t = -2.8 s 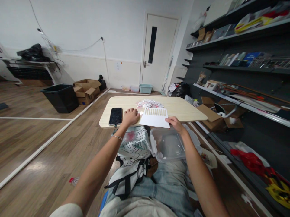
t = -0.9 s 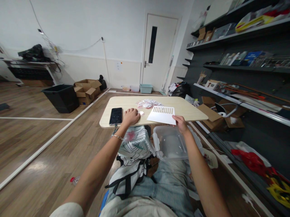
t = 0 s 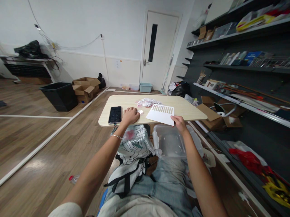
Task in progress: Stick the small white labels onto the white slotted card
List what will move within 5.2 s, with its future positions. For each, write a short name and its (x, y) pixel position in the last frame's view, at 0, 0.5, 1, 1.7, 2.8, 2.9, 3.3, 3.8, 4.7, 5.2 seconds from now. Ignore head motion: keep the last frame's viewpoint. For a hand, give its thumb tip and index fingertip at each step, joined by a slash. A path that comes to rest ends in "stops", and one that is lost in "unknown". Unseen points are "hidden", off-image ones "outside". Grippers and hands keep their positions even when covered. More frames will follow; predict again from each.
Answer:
white slotted card: (161, 114) (162, 114) (162, 114) (162, 114) (163, 114) (163, 114) (163, 114) (162, 114) (163, 115) (156, 114)
right hand: (169, 115)/(171, 123) (170, 115)/(172, 123) (170, 115)/(173, 123) (170, 116)/(173, 124) (171, 116)/(175, 124) (171, 116)/(175, 124) (171, 116)/(176, 124) (171, 116)/(175, 124) (171, 116)/(176, 124) (161, 118)/(165, 126)

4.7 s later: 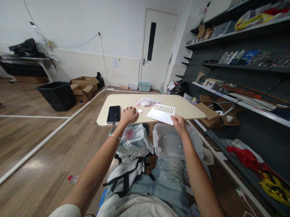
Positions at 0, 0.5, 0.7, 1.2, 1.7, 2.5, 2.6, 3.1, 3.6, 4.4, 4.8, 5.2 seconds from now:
white slotted card: (162, 113) (155, 113) (156, 111) (160, 112) (155, 114) (156, 112) (156, 113) (158, 112) (155, 113) (155, 113) (154, 113) (152, 115)
clear plastic storage box: (178, 141) (172, 143) (173, 141) (176, 140) (173, 141) (174, 140) (174, 140) (175, 140) (173, 140) (173, 140) (173, 141) (171, 142)
right hand: (170, 114)/(175, 122) (160, 116)/(164, 124) (163, 115)/(167, 123) (167, 114)/(170, 122) (164, 116)/(167, 124) (164, 114)/(167, 122) (164, 114)/(167, 122) (165, 115)/(168, 122) (163, 116)/(167, 123) (163, 115)/(166, 123) (162, 116)/(166, 124) (160, 117)/(165, 125)

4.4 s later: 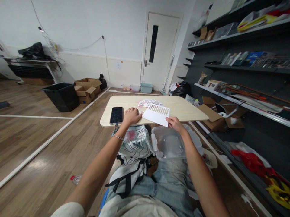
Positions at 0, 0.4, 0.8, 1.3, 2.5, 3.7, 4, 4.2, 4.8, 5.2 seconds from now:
white slotted card: (157, 115) (156, 115) (153, 117) (153, 118) (165, 118) (167, 116) (165, 115) (165, 115) (166, 116) (159, 115)
right hand: (164, 117)/(168, 125) (164, 117)/(167, 126) (162, 119)/(166, 127) (162, 120)/(167, 127) (175, 119)/(180, 126) (175, 117)/(177, 123) (173, 116)/(176, 123) (173, 116)/(176, 122) (174, 117)/(180, 124) (167, 119)/(172, 127)

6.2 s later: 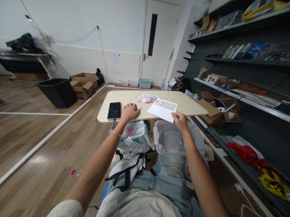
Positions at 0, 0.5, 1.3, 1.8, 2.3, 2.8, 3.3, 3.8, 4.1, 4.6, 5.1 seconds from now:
white slotted card: (163, 110) (159, 112) (155, 109) (161, 106) (160, 107) (160, 106) (162, 103) (161, 103) (157, 104) stops
right hand: (171, 112)/(174, 120) (163, 118)/(166, 126) (160, 114)/(165, 121) (167, 109)/(170, 116) (166, 110)/(169, 117) (167, 108)/(169, 115) (168, 107)/(170, 113) (166, 107)/(168, 113) (164, 108)/(168, 114) stops

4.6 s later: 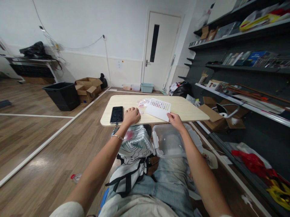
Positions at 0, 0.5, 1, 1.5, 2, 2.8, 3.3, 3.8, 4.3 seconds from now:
right hand: (166, 113)/(169, 119) (165, 114)/(169, 120) (165, 114)/(168, 120) (164, 114)/(168, 121) (165, 118)/(166, 123) stops

